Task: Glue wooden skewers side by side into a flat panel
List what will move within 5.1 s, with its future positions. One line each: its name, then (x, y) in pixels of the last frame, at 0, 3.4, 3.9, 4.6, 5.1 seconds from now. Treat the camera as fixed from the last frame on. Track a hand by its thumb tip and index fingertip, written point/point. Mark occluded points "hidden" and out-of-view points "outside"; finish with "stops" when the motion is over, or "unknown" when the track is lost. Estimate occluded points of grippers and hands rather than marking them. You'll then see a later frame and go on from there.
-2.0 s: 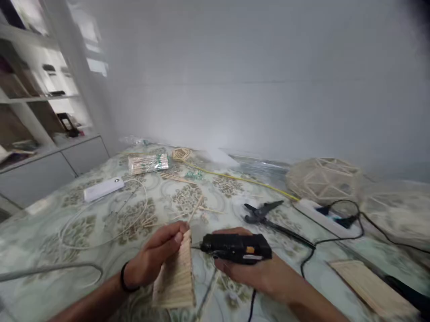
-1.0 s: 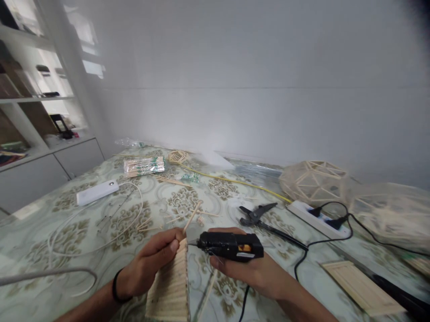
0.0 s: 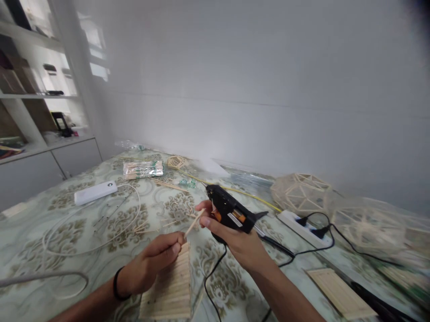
black hot glue gun: (230, 213) hidden hidden (304, 258) (273, 251)
flat panel of wooden skewers: (169, 286) (175, 245) (178, 244) (174, 245) (164, 246)
long wooden skewer: (194, 224) (214, 215) (214, 222) (211, 223) (204, 223)
left hand: (182, 242)/(174, 258) (167, 218)/(167, 227) (169, 217)/(169, 224) (169, 213)/(169, 219) (169, 210)/(169, 215)

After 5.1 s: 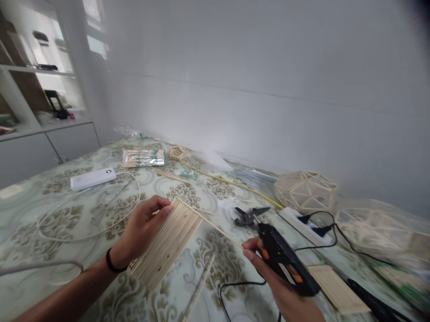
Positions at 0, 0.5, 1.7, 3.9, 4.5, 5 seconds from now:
black hot glue gun: (285, 258) (262, 249) (256, 242) (251, 256) (248, 251) (246, 252)
flat panel of wooden skewers: (165, 244) (160, 265) (177, 245) (190, 223) stops
long wooden skewer: (210, 222) (206, 230) (211, 231) stops
left hand: (173, 207)/(172, 211) (179, 214)/(175, 217) (176, 207)/(170, 223) (184, 234)/(192, 214) (180, 233)/(190, 211) (181, 234)/(190, 216)
right hand: (247, 248)/(250, 246) (236, 247)/(237, 248) (235, 240)/(232, 246) (237, 251)/(234, 240) (234, 250)/(229, 245) (230, 252)/(225, 243)

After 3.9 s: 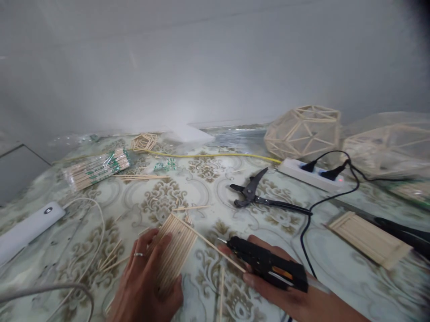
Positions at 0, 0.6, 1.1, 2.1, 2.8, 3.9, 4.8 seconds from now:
black hot glue gun: (267, 264) (263, 265) (260, 267) (265, 260) (263, 262) hidden (256, 268)
left hand: (169, 270)/(169, 236) (162, 271)/(165, 235) (165, 273)/(168, 241) (166, 275)/(172, 244) stops
right hand: (247, 268)/(237, 241) (243, 276)/(233, 258) (238, 280)/(227, 257) (246, 281)/(234, 240) (244, 282)/(232, 252) unknown

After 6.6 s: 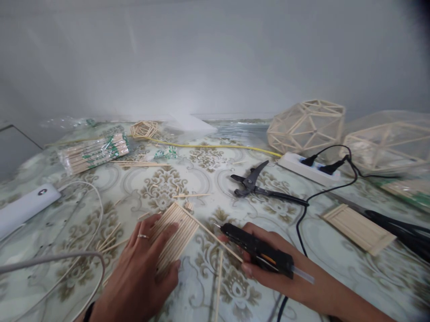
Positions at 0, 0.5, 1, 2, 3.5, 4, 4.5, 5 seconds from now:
right hand: (241, 262)/(242, 254) (240, 263)/(243, 256) (241, 262)/(241, 252) (244, 258)/(231, 237) (244, 255)/(236, 242) (242, 257)/(236, 245) (243, 258)/(236, 230) (241, 260)/(234, 234)

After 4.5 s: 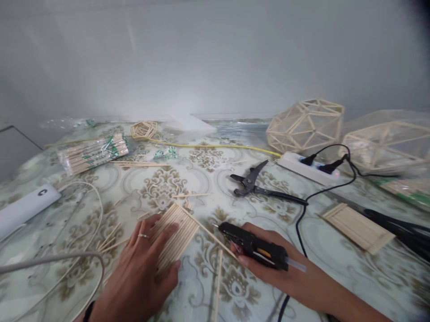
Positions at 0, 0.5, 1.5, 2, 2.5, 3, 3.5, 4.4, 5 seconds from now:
black hot glue gun: (254, 245) (254, 245) (246, 237) (251, 239) (269, 254) (264, 281) (274, 321) outside (271, 320)
flat panel of wooden skewers: (167, 243) (167, 243) (162, 242) (162, 242) (155, 256) (155, 271) (162, 294) (173, 309) (175, 312)
long wooden skewer: (208, 233) (208, 233) (203, 228) (211, 235) (222, 254) (220, 276) outside outside outside
left hand: (169, 255)/(178, 227) (168, 257)/(178, 228) (167, 251)/(172, 226) (167, 251)/(171, 225) (163, 262)/(168, 225) (157, 281)/(169, 242) (156, 311)/(177, 263) outside/(185, 282) outside/(187, 283)
right hand: (242, 257)/(236, 230) (241, 260)/(234, 234) (229, 253)/(232, 253) (234, 254)/(231, 255) (253, 281)/(229, 259) (245, 299)/(229, 285) outside/(233, 317) outside outside

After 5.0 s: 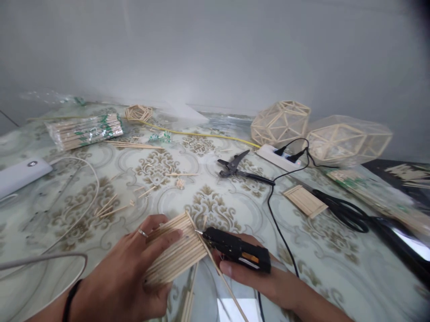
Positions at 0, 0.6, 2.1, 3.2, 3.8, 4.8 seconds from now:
black hot glue gun: (238, 250) (238, 247) (245, 208) stops
flat panel of wooden skewers: (168, 255) (167, 255) (164, 257) (164, 264) (166, 271) (163, 264)
long wooden skewer: (215, 266) (215, 267) (209, 265) (214, 273) (215, 278) (207, 272)
wooden skewer with short sticks at one end: (192, 292) (192, 292) (192, 292) (192, 308) (237, 218) (214, 156)
left hand: (153, 275)/(179, 232) (151, 276)/(179, 233) (147, 278)/(180, 238) (149, 292)/(180, 242) (153, 307)/(186, 255) (152, 298)/(182, 252)
right hand: (219, 266)/(214, 260) (218, 263)/(221, 266) (209, 229)/(204, 227) (205, 264)/(198, 269) (216, 201)/(214, 198) (240, 139)/(243, 153)

